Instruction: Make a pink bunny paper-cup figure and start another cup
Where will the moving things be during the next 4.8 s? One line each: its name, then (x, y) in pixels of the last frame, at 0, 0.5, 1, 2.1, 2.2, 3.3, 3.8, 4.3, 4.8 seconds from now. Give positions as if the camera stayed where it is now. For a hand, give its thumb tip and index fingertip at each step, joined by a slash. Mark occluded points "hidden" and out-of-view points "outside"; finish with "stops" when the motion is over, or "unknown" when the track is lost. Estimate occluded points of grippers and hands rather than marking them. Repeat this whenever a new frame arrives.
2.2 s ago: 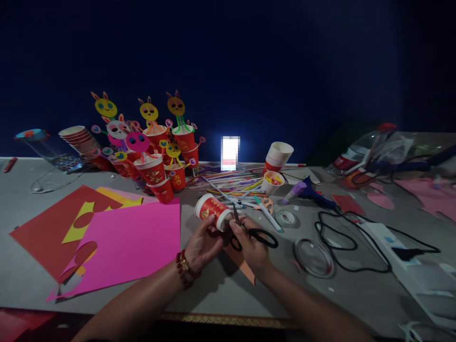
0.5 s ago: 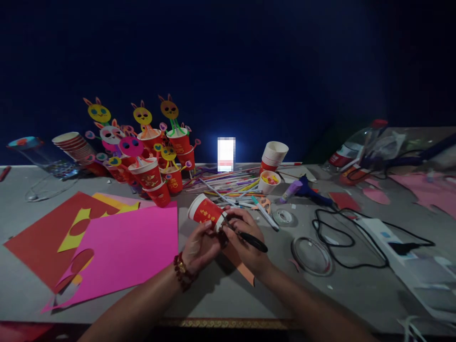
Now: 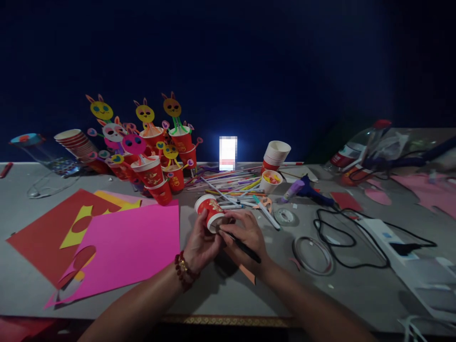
right hand: (226, 231)/(219, 230) (227, 230)/(223, 232) (227, 224)/(224, 236) (224, 229)/(227, 243) (224, 230)/(228, 244) (227, 227)/(227, 240) (225, 227)/(224, 241) (224, 231)/(228, 241) (225, 232)/(229, 241)

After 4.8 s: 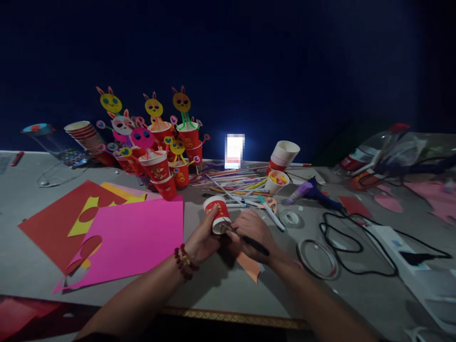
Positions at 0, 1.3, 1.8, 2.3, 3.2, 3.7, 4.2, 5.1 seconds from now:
right hand: (229, 231)/(233, 239) (230, 228)/(234, 242) (233, 231)/(237, 241) (238, 223)/(243, 224) (238, 223)/(234, 222) (241, 223)/(238, 225) stops

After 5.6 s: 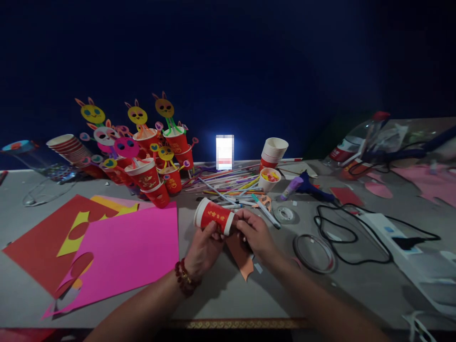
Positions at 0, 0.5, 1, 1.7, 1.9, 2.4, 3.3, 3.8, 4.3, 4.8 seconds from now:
red and white paper cup: (214, 217) (204, 209) (212, 215) (216, 217) (216, 217) (213, 215) (210, 211) (214, 217) (214, 218) (198, 205)
left hand: (216, 220)/(217, 227) (204, 205)/(210, 203) (212, 212)/(215, 220) (218, 216)/(224, 218) (217, 217)/(222, 221) (212, 216)/(215, 227) (208, 213)/(220, 214) (213, 216)/(222, 216) (215, 220)/(220, 226) (199, 206)/(201, 200)
right hand: (235, 223)/(235, 224) (236, 221)/(235, 226) (232, 224)/(230, 225) (234, 225)/(232, 227) (234, 225)/(232, 228) (231, 225)/(230, 227) (230, 223)/(231, 225) (233, 226)/(230, 223) (233, 228)/(232, 231) (243, 206)/(244, 212)

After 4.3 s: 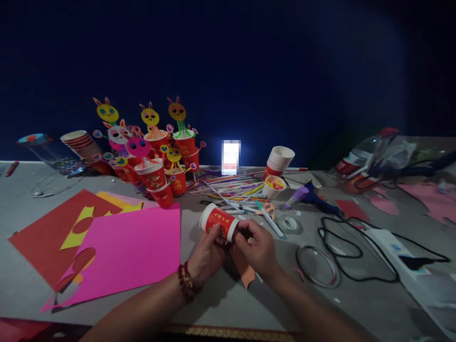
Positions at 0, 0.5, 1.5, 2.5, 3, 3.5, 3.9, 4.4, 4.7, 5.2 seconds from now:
red and white paper cup: (219, 222) (204, 208) (201, 240) (196, 239) (201, 238) (205, 240) (203, 232) (210, 243) (211, 243) (205, 247)
black-handled scissors: (250, 252) (250, 252) (248, 246) (247, 233) (248, 244) (243, 247) (239, 246) (246, 251) (246, 250) (242, 252)
left hand: (219, 225)/(224, 231) (204, 209)/(206, 203) (198, 234)/(209, 227) (187, 219)/(210, 226) (194, 225)/(212, 226) (198, 223)/(217, 229) (194, 217)/(212, 226) (205, 237)/(209, 219) (210, 244)/(209, 227) (204, 238)/(205, 241)
right hand: (237, 234)/(236, 237) (247, 213)/(248, 219) (261, 240)/(247, 236) (239, 223)/(240, 233) (234, 235)/(237, 246) (229, 239)/(225, 249) (228, 236)/(225, 242) (234, 239)/(230, 250) (233, 239)/(230, 252) (228, 242)/(226, 255)

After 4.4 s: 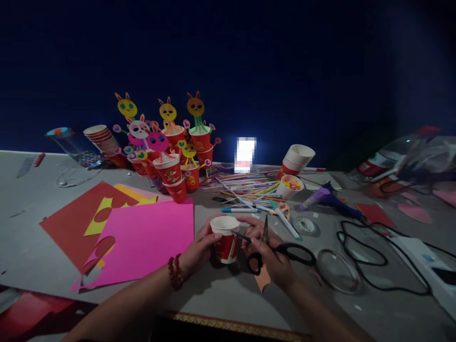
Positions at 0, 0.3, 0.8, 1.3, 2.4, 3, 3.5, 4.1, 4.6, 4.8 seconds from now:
red and white paper cup: (225, 238) (227, 239) (222, 242) (222, 243) (220, 230) (218, 220) (232, 204) (233, 201) (239, 202) (238, 202)
black-handled scissors: (268, 250) (267, 249) (263, 250) (262, 253) (262, 254) (267, 253) (277, 238) (277, 233) (281, 244) (281, 246)
left hand: (221, 233)/(224, 215) (226, 240)/(225, 223) (220, 233)/(222, 236) (221, 233)/(224, 233) (223, 235)/(230, 231) (223, 232)/(232, 230) (239, 219)/(249, 216) (241, 213)/(247, 213) (242, 213)/(245, 214) (242, 215)/(246, 218)
right hand: (252, 236)/(247, 248) (250, 237)/(246, 249) (247, 239)/(244, 252) (245, 241)/(242, 252) (244, 242)/(237, 248) (246, 240)/(236, 238) (263, 222)/(250, 226) (262, 219)/(252, 220) (259, 227)/(250, 226) (259, 227)/(250, 228)

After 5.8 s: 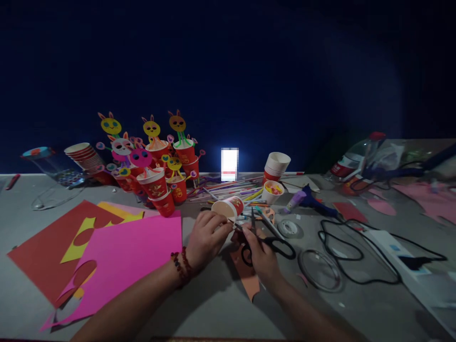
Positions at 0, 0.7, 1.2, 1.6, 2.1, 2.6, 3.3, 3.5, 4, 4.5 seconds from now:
red and white paper cup: (228, 210) (233, 207) (238, 211) (232, 212) (226, 215) (223, 215) (222, 222) (223, 224) (223, 225) (221, 236)
black-handled scissors: (258, 242) (259, 246) (259, 254) (260, 253) (261, 259) (264, 252) (262, 241) (260, 239) (264, 238) (262, 251)
left hand: (230, 230)/(234, 229) (231, 230)/(231, 231) (226, 224)/(220, 198) (226, 234)/(225, 204) (230, 237)/(225, 202) (229, 236)/(221, 198) (228, 239)/(216, 207) (231, 242)/(220, 211) (218, 249)/(222, 211) (225, 231)/(232, 212)
right hand: (246, 229)/(238, 231) (243, 231)/(236, 234) (240, 239)/(230, 239) (241, 238)/(234, 241) (244, 241)/(237, 241) (246, 239)/(243, 245) (249, 231)/(241, 232) (247, 228)/(242, 235) (250, 228)/(242, 231) (244, 237)/(239, 239)

